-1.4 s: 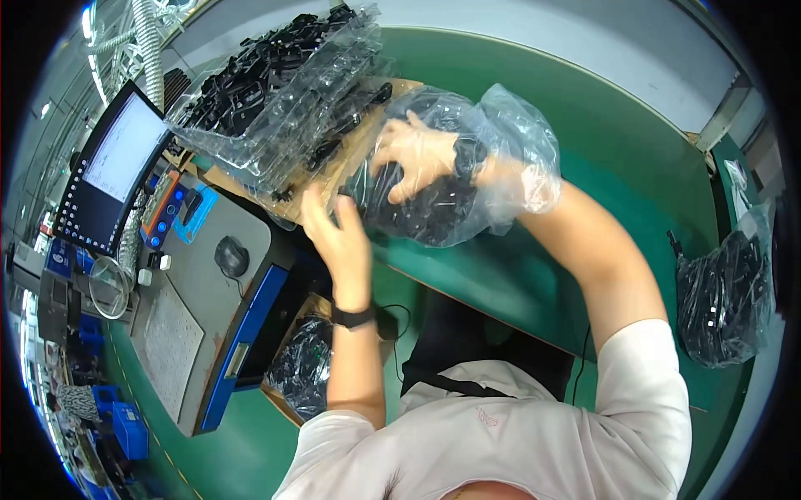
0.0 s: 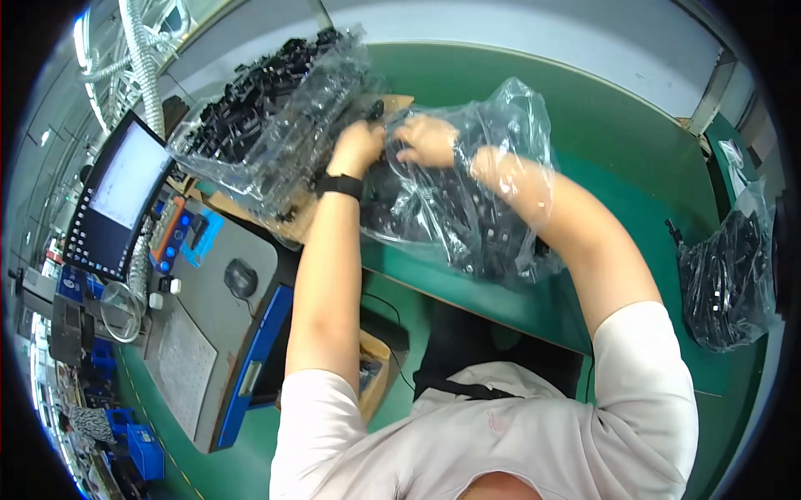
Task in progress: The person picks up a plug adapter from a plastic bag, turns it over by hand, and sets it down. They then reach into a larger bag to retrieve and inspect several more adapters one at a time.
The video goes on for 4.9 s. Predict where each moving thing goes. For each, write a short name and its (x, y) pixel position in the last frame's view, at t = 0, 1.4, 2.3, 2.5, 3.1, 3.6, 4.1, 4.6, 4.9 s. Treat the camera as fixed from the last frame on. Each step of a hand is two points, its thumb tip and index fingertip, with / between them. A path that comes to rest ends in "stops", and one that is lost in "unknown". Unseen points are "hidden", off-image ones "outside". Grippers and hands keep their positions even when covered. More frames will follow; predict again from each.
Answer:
large clear plastic bag of adapters: (457, 200) (464, 177) stops
black three-pin plug adapter: hidden hidden (637, 200) (635, 205) (637, 209) (647, 207) (752, 206) (742, 201) (741, 206)
black three-pin plug adapter: hidden hidden (628, 158) (622, 156) (630, 170) (628, 172) (630, 193) (624, 181) (624, 180)
black three-pin plug adapter: hidden hidden (603, 160) (596, 160) (604, 183) (605, 177) (606, 197) (602, 185) (602, 184)
left hand: (378, 127)/(365, 133) (619, 191)/(619, 170) (633, 174)/(621, 146) (623, 170)/(615, 145) (640, 206)/(614, 153) (632, 191)/(613, 154) (634, 220)/(616, 171) (631, 204)/(609, 162) (629, 204)/(608, 161)
right hand: (403, 162)/(395, 139) (547, 230)/(551, 208) (637, 215)/(646, 170) (631, 223)/(650, 175) (632, 231)/(645, 179) (629, 238)/(660, 184) (735, 229)/(770, 207) (729, 231)/(763, 199) (730, 236)/(763, 202)

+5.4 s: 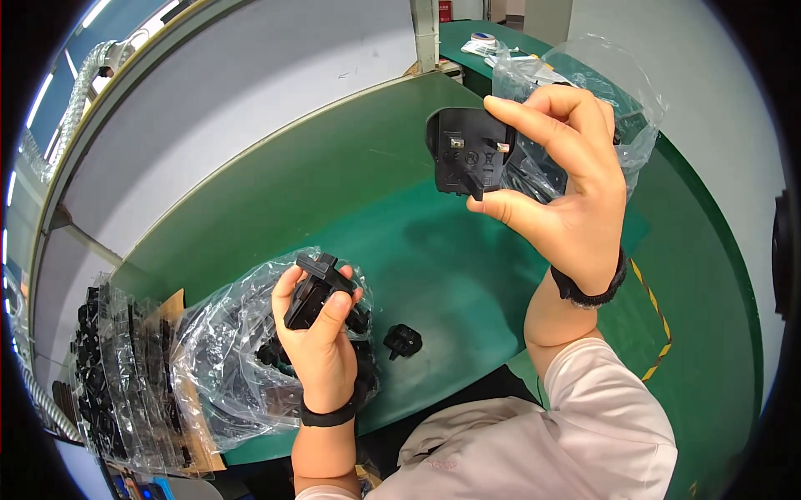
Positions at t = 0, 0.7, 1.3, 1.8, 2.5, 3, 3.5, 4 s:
black three-pin plug adapter: (543, 114) (594, 94) hidden hidden hidden hidden hidden hidden
black three-pin plug adapter: (325, 273) (331, 274) (347, 275) (333, 250) (384, 176) (415, 152) (415, 164) (555, 93)
black three-pin plug adapter: (305, 304) (310, 303) (319, 308) (299, 314) (272, 317) (274, 316) (272, 317) (292, 302)

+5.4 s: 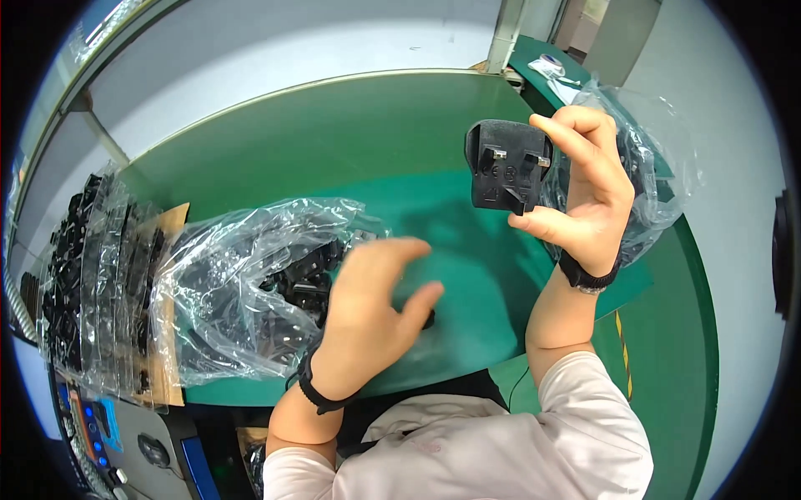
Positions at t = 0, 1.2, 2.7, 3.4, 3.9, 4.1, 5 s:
black three-pin plug adapter: (427, 317) (423, 267) (432, 281) (583, 143) (583, 150) (582, 151) (658, 158)
left hand: (429, 286)/(422, 251) (430, 274)/(407, 235) (391, 288)/(450, 247) (377, 270)/(359, 249) (368, 267)/(328, 244) (366, 270)/(325, 245) (367, 273)/(329, 249)
right hand: (511, 218)/(534, 122) (439, 310)/(418, 224) (451, 309)/(423, 233) (562, 188)/(617, 119) (566, 192)/(620, 125) (562, 196)/(620, 125) (660, 138)/(677, 126)

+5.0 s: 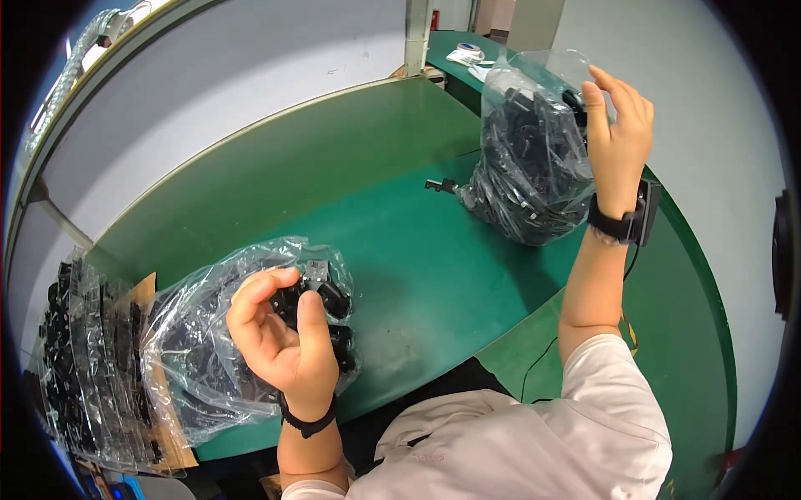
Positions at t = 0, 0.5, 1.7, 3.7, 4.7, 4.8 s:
large clear plastic bag of adapters: (219, 344) (204, 370) (207, 347) (230, 348) (219, 339) (219, 339)
black three-pin plug adapter: hidden hidden hidden hidden (293, 270) (325, 250)
bunch of black plug adapters: hidden hidden hidden hidden (275, 277) (300, 259)
left hand: (312, 293)/(270, 279) (427, 380)/(429, 363) (322, 354)/(260, 336) unknown
right hand: (577, 87)/(592, 70) (298, 335)/(250, 310) (286, 299)/(251, 311) (281, 319)/(229, 300) (300, 287)/(263, 269) (324, 269)/(289, 237)

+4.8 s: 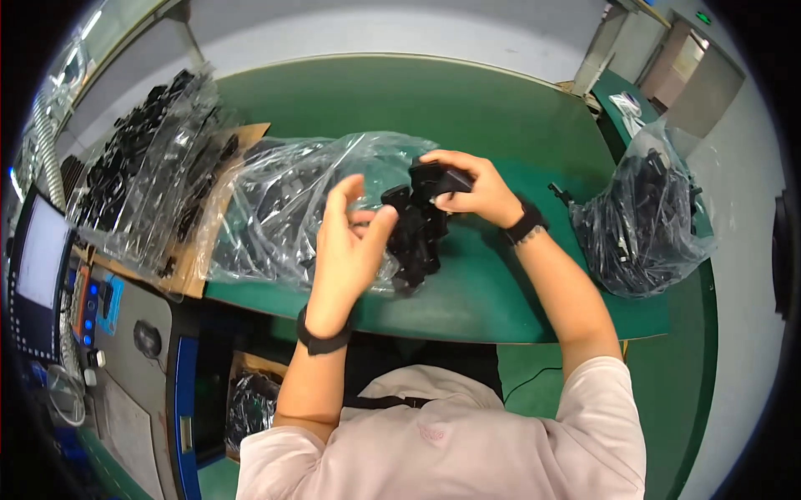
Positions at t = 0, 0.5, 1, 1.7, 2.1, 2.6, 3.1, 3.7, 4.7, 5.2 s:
black three-pin plug adapter: (451, 182) (502, 187) (498, 181) (502, 159) (503, 158) (558, 172) (568, 168) (573, 170) (581, 190) hidden
black three-pin plug adapter: hidden hidden hidden (487, 188) (487, 184) (480, 180) (474, 174) (470, 174) (467, 177) (483, 174)
black three-pin plug adapter: hidden hidden hidden (446, 177) (452, 172) (445, 168) (439, 166) (435, 166) (437, 171) (454, 169)
bunch of black plug adapters: (425, 177) (477, 169) (460, 184) (452, 205) (444, 206) (433, 203) (429, 201) (426, 202) (424, 202) (443, 200)
left hand: (397, 214)/(360, 177) (505, 227)/(465, 132) (485, 212)/(457, 144) (414, 164)/(473, 157) (412, 168)/(470, 156) (390, 163)/(456, 150) (385, 156)/(448, 144) (383, 158)/(444, 146) (385, 159)/(444, 149) (409, 161)/(460, 148)
right hand: (441, 197)/(425, 156) (522, 183)/(485, 132) (544, 160)/(488, 140) (494, 161)/(496, 128) (513, 172)/(507, 126) (541, 212)/(576, 138) (541, 209)/(583, 141) (552, 209)/(590, 142) (558, 218)/(608, 157) (690, 168)/(710, 160)

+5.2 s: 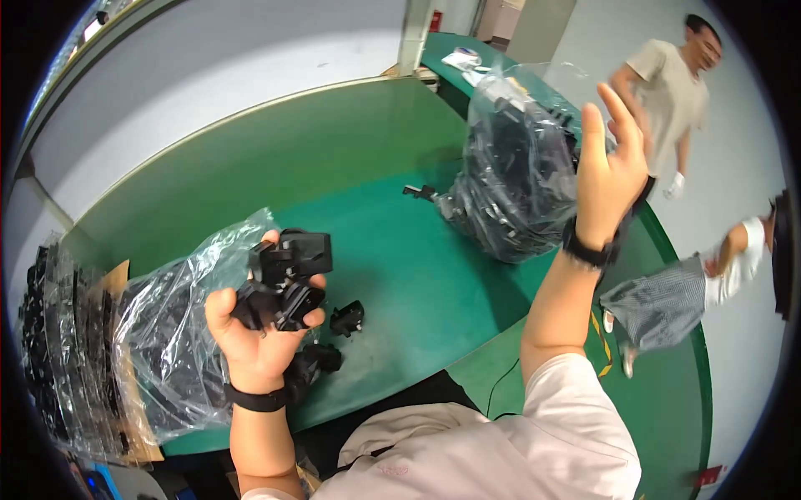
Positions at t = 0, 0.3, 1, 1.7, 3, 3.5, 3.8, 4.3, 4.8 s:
black three-pin plug adapter: (305, 252) (327, 270) (355, 251) (434, 180) (564, 123) hidden hidden hidden hidden
black three-pin plug adapter: (272, 265) (294, 283) (267, 284) (260, 283) (273, 279) (308, 301) (308, 308) (323, 247) (323, 275)
bunch of black plug adapters: (277, 305) (307, 325) (270, 329) (265, 333) (275, 327) (304, 336) (317, 343) (298, 345) (268, 346)
left hand: (220, 291)/(273, 232) (262, 318)/(306, 237) (200, 312)/(287, 242) (197, 320)/(271, 241) (213, 314)/(282, 240) (316, 349)/(311, 249) (338, 353)/(282, 251) (277, 361)/(298, 239) (198, 308)/(321, 281)
right hand: (567, 111)/(591, 89) (365, 298)/(310, 237) (379, 302)/(354, 212) (408, 255)/(458, 126) (572, 106)/(598, 92) (339, 317)/(294, 247) (339, 326)/(293, 257) (345, 241)/(345, 222) (360, 302)/(327, 221)

